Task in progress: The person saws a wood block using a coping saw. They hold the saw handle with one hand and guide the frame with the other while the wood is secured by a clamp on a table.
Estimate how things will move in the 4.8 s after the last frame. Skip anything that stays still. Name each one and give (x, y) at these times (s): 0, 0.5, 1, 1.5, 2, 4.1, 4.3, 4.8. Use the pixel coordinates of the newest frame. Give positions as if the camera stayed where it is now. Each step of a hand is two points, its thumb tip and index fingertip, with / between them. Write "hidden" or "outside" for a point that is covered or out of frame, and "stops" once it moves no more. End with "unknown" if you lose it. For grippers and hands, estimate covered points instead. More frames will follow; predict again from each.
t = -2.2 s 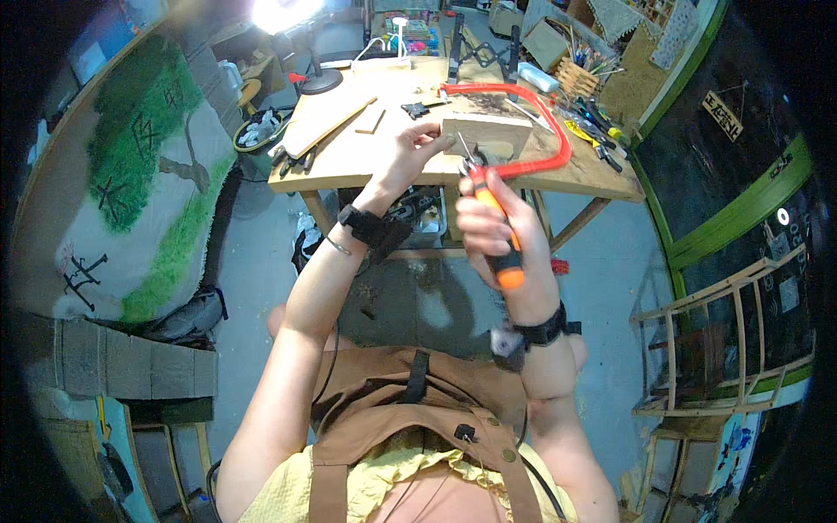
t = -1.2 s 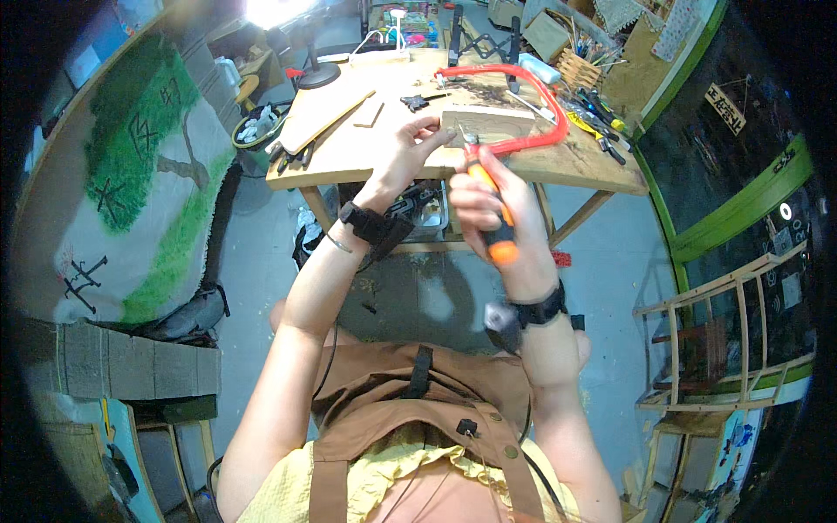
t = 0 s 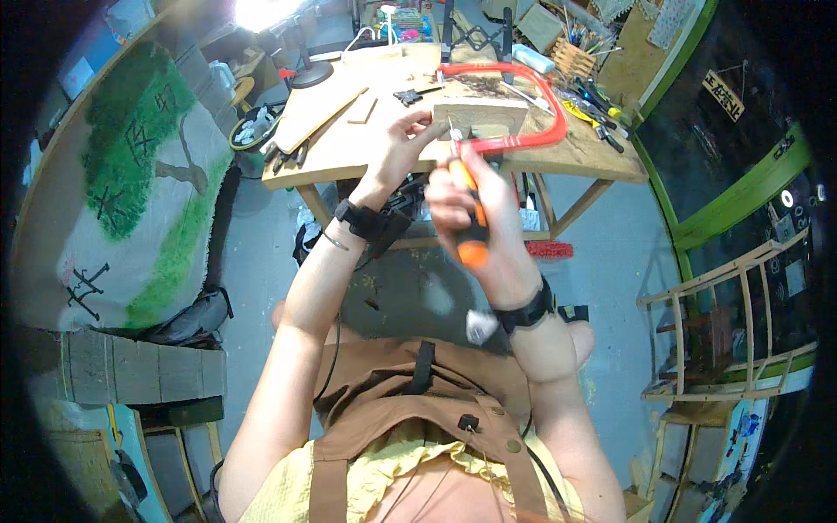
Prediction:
red coping saw with orange and black handle: (504, 143) (487, 127) (498, 151) (505, 149) (490, 128) (509, 165) (498, 125) (495, 130)
right hand: (463, 143)/(446, 158) (453, 131)/(439, 150) (464, 149)/(449, 170) (467, 144)/(454, 166) (458, 132)/(448, 150) (484, 168)/(465, 186) (463, 137)/(454, 162) (468, 144)/(459, 163)

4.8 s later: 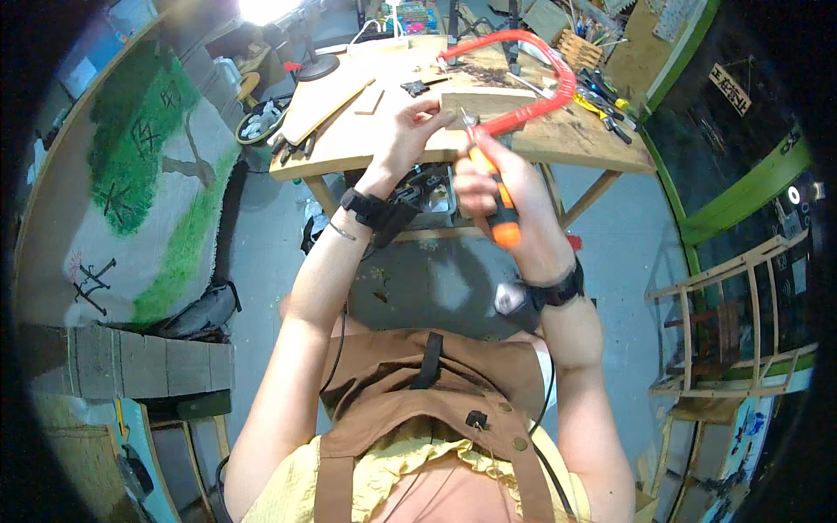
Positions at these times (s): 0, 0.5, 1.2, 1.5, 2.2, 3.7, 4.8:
red coping saw with orange and black handle: (513, 120) (535, 153) (525, 132) (487, 122) (510, 102) (517, 109) (531, 134)
right hand: (485, 134)/(476, 153) (508, 159)/(487, 175) (486, 140)/(471, 158) (489, 137)/(469, 155) (478, 119)/(466, 135) (484, 128)/(476, 151) (503, 148)/(487, 169)

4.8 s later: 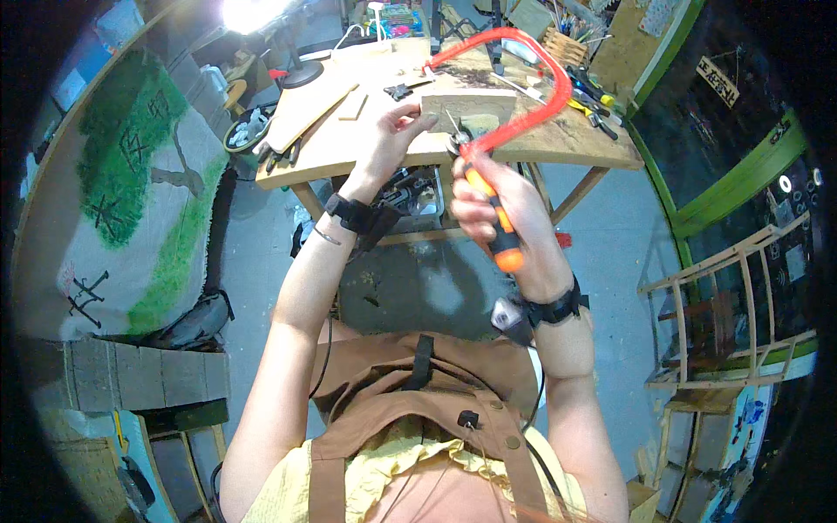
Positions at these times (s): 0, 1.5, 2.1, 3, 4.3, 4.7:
red coping saw with orange and black handle: (507, 132) (510, 144) (493, 123) (507, 149) (501, 112) (495, 152)
left hand: (434, 118)/(431, 114) (431, 119)/(430, 113) (430, 119)/(427, 115) (433, 123)/(431, 118) (431, 165)/(437, 146) (430, 152)/(431, 137)
right hand: (479, 148)/(465, 169) (478, 156)/(465, 182) (465, 138)/(453, 161) (491, 162)/(469, 179) (517, 263)/(465, 257) (491, 200)/(451, 186)

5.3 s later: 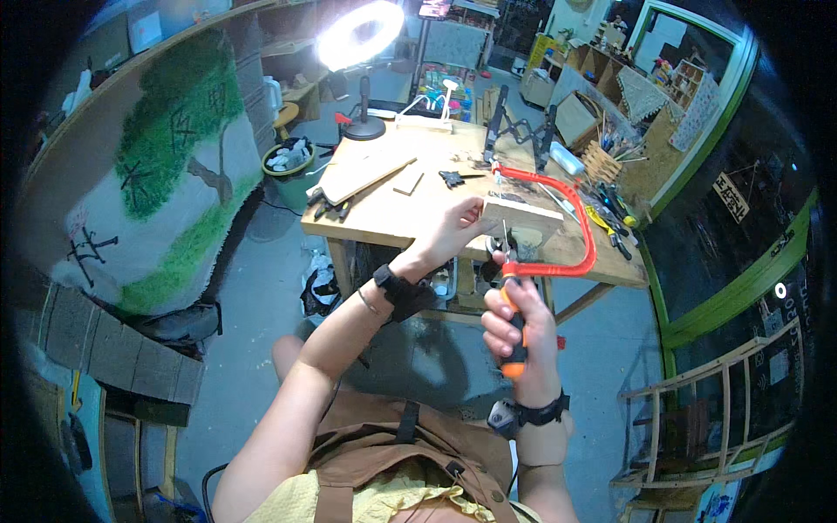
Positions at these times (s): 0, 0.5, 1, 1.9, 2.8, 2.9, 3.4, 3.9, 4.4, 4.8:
red coping saw with orange and black handle: (544, 269) (542, 239) (543, 258) (548, 271) (540, 241) (540, 263) (551, 279) (537, 243) (545, 270) (543, 243)
right hand: (518, 277)/(503, 257) (528, 247)/(505, 245) (532, 261)/(506, 261) (537, 270)/(514, 266) (522, 240)/(503, 239) (529, 258)/(507, 256) (541, 274)/(516, 267) (524, 237)/(505, 239) (536, 268)/(507, 259) (520, 247)/(500, 242)

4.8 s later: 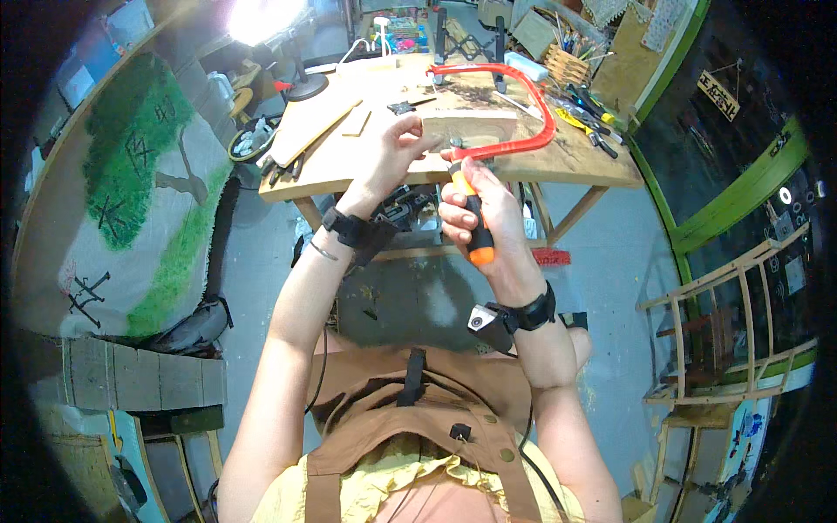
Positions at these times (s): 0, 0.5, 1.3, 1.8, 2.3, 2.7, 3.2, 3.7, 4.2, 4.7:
red coping saw with orange and black handle: (498, 149) (500, 168) (500, 151) (495, 163) (500, 179) (493, 174) (492, 159) (493, 166) (507, 166) (505, 160)
left hand: (435, 142)/(431, 135) (441, 140)/(437, 136) (436, 138)/(433, 132) (437, 144)/(430, 142) (440, 142)/(436, 135) (438, 140)/(436, 133) (444, 147)/(441, 140) (436, 154)/(431, 150) (442, 166)/(442, 146) (447, 166)/(446, 145)
right hand: (472, 159)/(450, 158) (480, 172)/(459, 173) (469, 161)/(455, 165) (473, 168)/(454, 171) (481, 176)/(460, 176) (472, 174)/(448, 169) (476, 164)/(453, 158) (487, 179)/(452, 170) (494, 189)/(467, 210) (501, 175)/(466, 177)

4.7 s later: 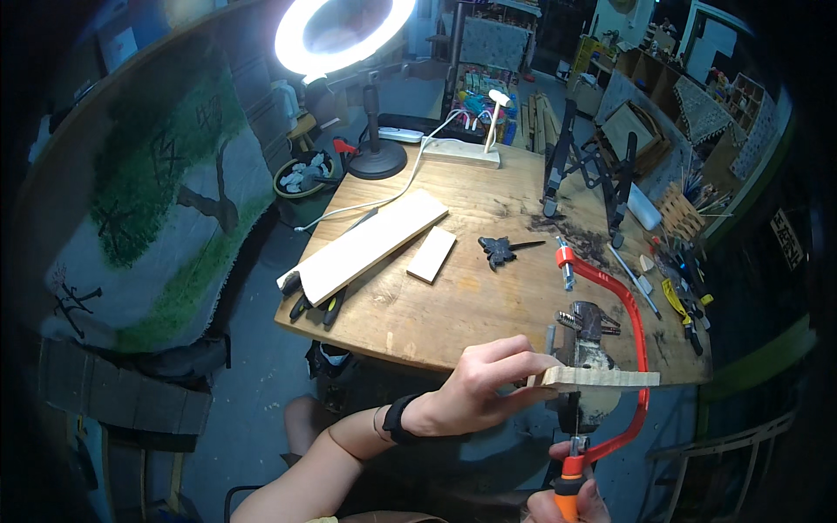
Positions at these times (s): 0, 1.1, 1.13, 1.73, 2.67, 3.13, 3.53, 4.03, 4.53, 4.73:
red coping saw with orange and black handle: (620, 439) (595, 438) (619, 433) (615, 484) (616, 424) (608, 451) (609, 467) (619, 431) (607, 427) (609, 468)
left hand: (542, 391)/(554, 367) (553, 352)/(552, 330) (555, 352)/(554, 329) (556, 339)/(549, 309) (546, 343)/(542, 315) (545, 342)/(540, 320) (538, 343)/(534, 324) (548, 342)/(546, 323) (535, 338)/(527, 318) (547, 343)/(541, 321)
right hand: (608, 467)/(563, 433) (591, 439)/(567, 442) (593, 428)/(571, 433) (590, 482)/(568, 478) (592, 418)/(566, 416) (587, 446)/(557, 442) (586, 469)/(562, 462) (594, 424)/(566, 422) (579, 423)/(549, 414) (585, 465)/(559, 461)

